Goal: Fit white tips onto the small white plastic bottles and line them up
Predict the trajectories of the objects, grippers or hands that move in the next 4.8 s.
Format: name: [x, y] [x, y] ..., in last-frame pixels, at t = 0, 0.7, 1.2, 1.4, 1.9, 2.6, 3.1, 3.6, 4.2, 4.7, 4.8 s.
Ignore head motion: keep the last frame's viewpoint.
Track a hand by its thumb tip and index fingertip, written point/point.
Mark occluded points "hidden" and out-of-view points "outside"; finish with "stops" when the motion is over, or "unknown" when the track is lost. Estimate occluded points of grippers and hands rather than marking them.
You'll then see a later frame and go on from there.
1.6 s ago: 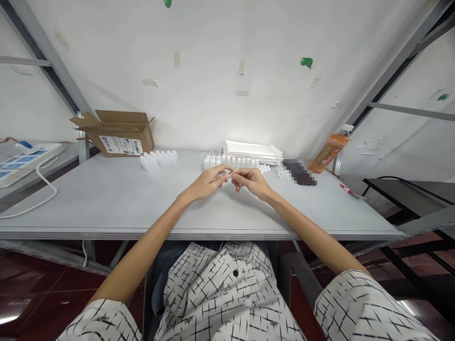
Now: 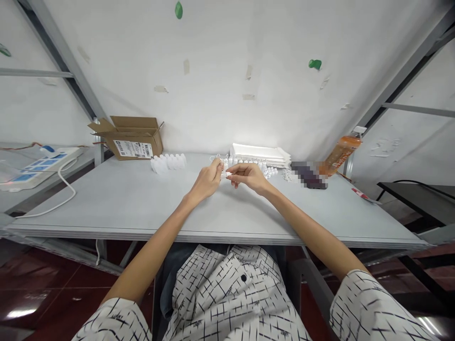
right hand: [227, 179]/[227, 175] [231, 172]/[233, 178] [230, 177]/[232, 180] [231, 173]/[235, 187] [230, 183]/[230, 180] [230, 177]/[234, 186] [231, 179]/[231, 185] [230, 176]/[231, 184] [231, 177]/[235, 188] stops

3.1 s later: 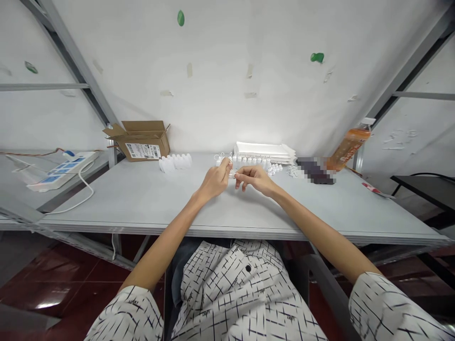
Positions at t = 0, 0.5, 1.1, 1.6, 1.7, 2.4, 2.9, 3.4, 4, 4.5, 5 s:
left hand: [229, 166]/[231, 171] [228, 165]/[230, 170] [234, 163]/[231, 172] [232, 163]/[230, 170] [231, 163]/[230, 170] [231, 163]/[231, 171] [232, 167]/[230, 175] [230, 174]/[233, 178] [241, 172]/[239, 173] [240, 170]/[235, 176] [239, 169]/[235, 175]
right hand: [235, 175]/[235, 181] [234, 172]/[235, 180] [235, 174]/[239, 184] [234, 178]/[237, 183] [235, 177]/[238, 184] [235, 172]/[241, 185] [233, 175]/[241, 183] [238, 172]/[236, 172] [248, 165]/[248, 165] stops

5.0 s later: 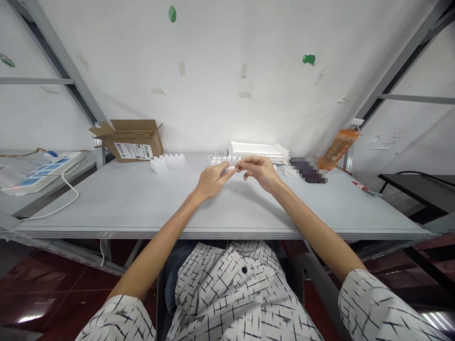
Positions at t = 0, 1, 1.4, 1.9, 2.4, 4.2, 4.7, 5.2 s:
small white plastic bottle: [231, 169] [230, 171] [240, 162] [230, 165] stops
small white plastic bottle: hidden hidden hidden hidden hidden [170, 176] [190, 162] [211, 170]
left hand: [234, 169]/[230, 175] [234, 172]/[228, 178] [225, 171]/[225, 162] [196, 157]/[195, 163] [173, 153]/[174, 157] [171, 180]/[169, 176] [193, 165]/[192, 164] [215, 173]/[216, 170]
right hand: [240, 165]/[240, 165] [234, 167]/[235, 169] [244, 152]/[242, 155] [237, 156]/[234, 159] [235, 157]/[231, 160] [243, 155]/[244, 161] [295, 149]/[293, 152] [287, 172]/[288, 173]

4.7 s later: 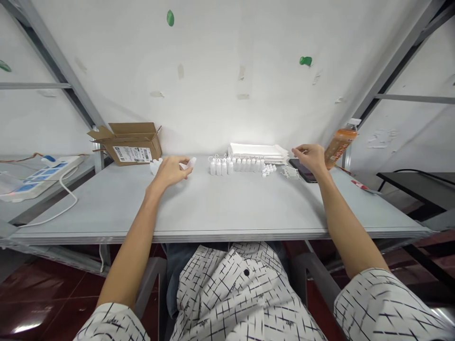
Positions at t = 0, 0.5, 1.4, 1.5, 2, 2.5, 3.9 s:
small white plastic bottle: [190, 164] [211, 172] [225, 172] [231, 175] [233, 168] stops
white tip with thin loop: hidden hidden [271, 153] [262, 151] [238, 161] [238, 163] [237, 167]
left hand: [193, 167]/[192, 166] [215, 175]/[216, 172] [228, 176]/[227, 172] [236, 178]/[235, 174] [235, 173]/[234, 167] [235, 175]/[235, 169] [237, 177]/[238, 168]
right hand: [294, 149]/[292, 152] [286, 172]/[287, 173] [271, 150]/[274, 153] [261, 148]/[265, 152] [238, 157]/[239, 162] [237, 161]/[240, 166] [237, 165]/[238, 169]

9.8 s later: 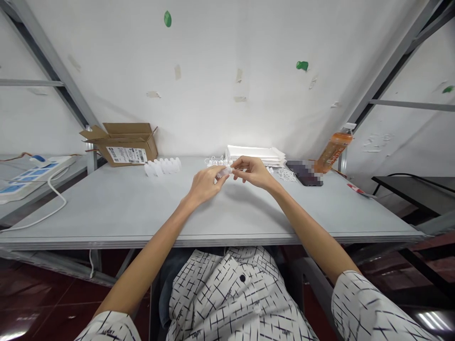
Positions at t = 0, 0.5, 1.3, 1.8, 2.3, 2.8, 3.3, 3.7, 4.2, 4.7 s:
small white plastic bottle: [225, 172] [226, 173] [224, 174] [223, 176] [224, 177] [221, 177] [222, 172] [219, 179] [219, 181] [212, 175]
left hand: [229, 174]/[228, 171] [227, 176]/[230, 170] [226, 175]/[228, 171] [224, 176]/[226, 175] [224, 177]/[228, 173] [226, 178]/[229, 169] [222, 175]/[226, 170] [227, 178]/[220, 185] [231, 177]/[224, 190] [219, 171]/[210, 185]
right hand: [230, 171]/[233, 170] [229, 173]/[228, 173] [228, 173]/[227, 171] [225, 177]/[224, 176] [228, 175]/[227, 177] [228, 171]/[227, 176] [233, 167]/[233, 167] [233, 171]/[227, 161] [234, 166]/[230, 153] [260, 160]/[258, 160]

